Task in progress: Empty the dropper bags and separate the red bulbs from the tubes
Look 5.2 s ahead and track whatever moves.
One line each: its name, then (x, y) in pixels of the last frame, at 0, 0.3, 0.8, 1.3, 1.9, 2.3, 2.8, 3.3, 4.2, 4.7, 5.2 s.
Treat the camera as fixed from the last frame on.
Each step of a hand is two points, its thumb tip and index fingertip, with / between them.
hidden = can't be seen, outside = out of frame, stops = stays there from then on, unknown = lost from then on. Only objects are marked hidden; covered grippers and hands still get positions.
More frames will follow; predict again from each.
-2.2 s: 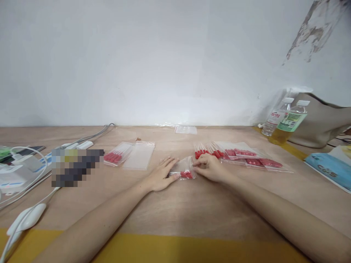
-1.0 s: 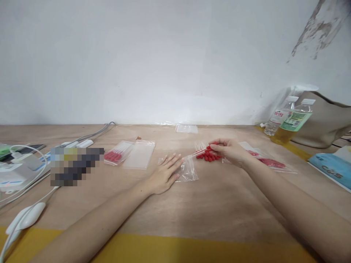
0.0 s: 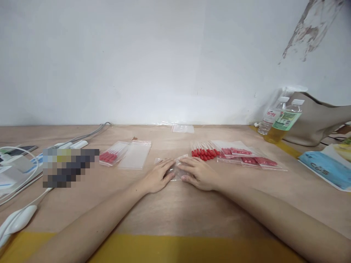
clear zip bag: (177, 169) (176, 168) (164, 164) (139, 154) stops
clear zip dropper bag: (114, 153) (114, 153) (114, 153) (115, 152) (108, 133) (173, 163) (176, 162) stops
left hand: (175, 173)/(177, 162) (172, 168)/(169, 159) (154, 152)/(153, 154) (123, 150)/(118, 148) (108, 136)/(101, 133) (172, 160)/(164, 151) (181, 178)/(181, 174) (180, 174)/(179, 175) (181, 175)/(180, 175) (181, 172)/(180, 175) (183, 174)/(183, 175)
right hand: (183, 179)/(177, 168) (184, 180)/(179, 168) (188, 171)/(183, 167) (189, 170)/(185, 168) (189, 170)/(185, 169) (189, 175)/(182, 164) (187, 172)/(188, 174) (187, 172)/(187, 174) (188, 171)/(189, 174) (188, 171)/(188, 175) (186, 172)/(186, 175)

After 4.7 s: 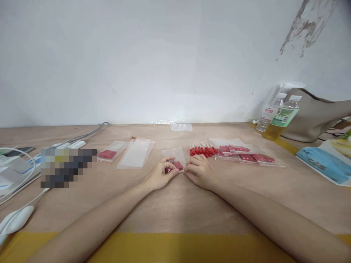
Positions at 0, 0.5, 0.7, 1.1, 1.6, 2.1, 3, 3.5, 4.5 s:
clear zip dropper bag: (174, 160) (174, 159) (174, 159) (173, 157) (173, 176) (172, 174) (170, 172) (171, 172) (168, 168)
bunch of red-bulb droppers: hidden hidden hidden hidden hidden hidden (172, 170) (181, 164) (187, 147)
left hand: (179, 170)/(178, 173) (180, 172)/(181, 174) (179, 171)/(180, 174) (176, 167)/(177, 172) (173, 173)/(178, 164) (172, 182)/(177, 166) (173, 179)/(176, 167) (173, 177)/(173, 165) (168, 175)/(169, 164)
right hand: (186, 169)/(186, 173) (183, 170)/(184, 174) (182, 171)/(183, 173) (179, 172)/(179, 172) (190, 173)/(188, 176) (182, 187)/(178, 165) (177, 180)/(175, 172) (184, 165)/(183, 163) (180, 152)/(183, 153)

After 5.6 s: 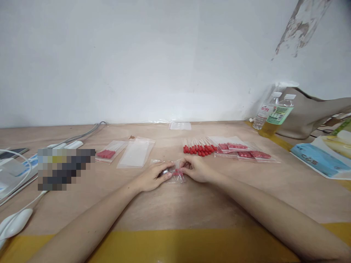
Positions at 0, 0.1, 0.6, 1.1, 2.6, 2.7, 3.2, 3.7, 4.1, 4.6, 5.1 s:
clear zip dropper bag: (172, 172) (172, 172) (173, 172) (173, 173) (169, 165) (169, 165) (158, 165) (136, 154) stops
clear zip dropper bag: (111, 150) (111, 150) (111, 150) (111, 150) (111, 150) (111, 150) (111, 150) (114, 148) (112, 151) (103, 137) (170, 163)
bunch of red-bulb droppers: (174, 173) (175, 173) (179, 171) (180, 169) (188, 147) (188, 147) hidden hidden hidden hidden hidden
left hand: (171, 175)/(176, 165) (172, 176)/(176, 164) (172, 181)/(176, 164) (172, 181)/(176, 163) (172, 166)/(171, 158) (166, 162)/(165, 159) (156, 158)/(154, 157) (122, 143)/(118, 143) (113, 151)/(99, 153) (107, 143)/(100, 142) (169, 160)/(165, 161)
right hand: (181, 171)/(180, 170) (181, 172)/(180, 168) (186, 173)/(188, 165) (181, 168)/(182, 163) (187, 149)/(188, 146) (188, 149)/(189, 145) (185, 164)/(184, 160) (184, 157)/(186, 146) (188, 160)/(189, 155) (190, 159)/(190, 149) (190, 158)/(190, 148)

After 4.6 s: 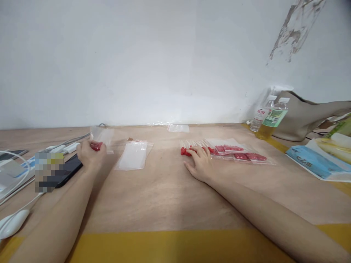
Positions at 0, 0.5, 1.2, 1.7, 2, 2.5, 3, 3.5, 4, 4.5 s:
clear zip dropper bag: (101, 140) (167, 164) (169, 166) (169, 161) stops
left hand: (105, 145)/(98, 144) (166, 162)/(162, 163) (172, 179)/(172, 173) (174, 171)/(178, 170) (174, 171)/(173, 172) (174, 173)/(171, 174) (176, 174)/(175, 173) (178, 168)/(179, 171) stops
right hand: (187, 161)/(187, 151) (187, 160)/(187, 150) (179, 177)/(177, 173) (182, 171)/(181, 167) (184, 167)/(183, 170) stops

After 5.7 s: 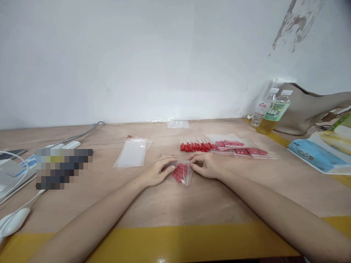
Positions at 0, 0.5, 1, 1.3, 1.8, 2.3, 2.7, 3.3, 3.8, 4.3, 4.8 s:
bunch of red-bulb droppers: hidden hidden hidden hidden (176, 168) (184, 161) (209, 128) (195, 140) (191, 143) hidden hidden
left hand: (174, 168)/(180, 161) (176, 175)/(181, 161) (177, 179)/(177, 162) (177, 179)/(177, 163) (176, 175)/(175, 164) (175, 174)/(173, 163) (175, 172)/(172, 162) (174, 173)/(172, 163) (174, 173)/(172, 162) (173, 176)/(173, 161) (172, 171)/(172, 159)
right hand: (193, 165)/(190, 168) (187, 178)/(185, 161) (180, 176)/(182, 168) (181, 172)/(180, 170) (181, 171)/(179, 170) (191, 161)/(188, 158) (216, 131)/(213, 128) (201, 140)/(198, 138) (192, 145)/(193, 145) (187, 168)/(187, 169) (177, 175)/(179, 171)

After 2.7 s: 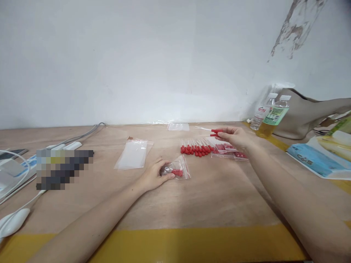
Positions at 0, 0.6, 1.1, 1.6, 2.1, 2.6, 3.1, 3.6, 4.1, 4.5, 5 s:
clear zip dropper bag: (175, 169) (175, 169) (175, 170) (174, 170) (172, 170) (172, 169) (170, 169) (171, 173) (171, 173) (168, 174) (142, 150)
bunch of red-bulb droppers: (210, 131) (195, 142) (191, 145) hidden hidden hidden hidden hidden hidden hidden hidden
bunch of red-bulb droppers: (173, 172) (173, 172) (173, 172) (173, 173) (174, 173) (185, 162) (196, 133) (184, 147) hidden hidden hidden
left hand: (175, 174)/(172, 164) (175, 175)/(172, 165) (174, 175)/(172, 164) (173, 178)/(173, 163) (172, 173)/(173, 161) (172, 176)/(172, 159) (170, 176)/(173, 167) (173, 179)/(179, 168) (174, 181)/(175, 164) (163, 169)/(162, 161) (138, 152)/(135, 154)
right hand: (217, 134)/(213, 131) (201, 143)/(198, 141) (192, 147)/(193, 147) (187, 170)/(187, 171) (177, 177)/(179, 173) (191, 164)/(190, 157) (202, 132)/(201, 128) (188, 147)/(184, 143) (179, 183)/(174, 172) (181, 183)/(176, 173) (236, 154)/(231, 144)

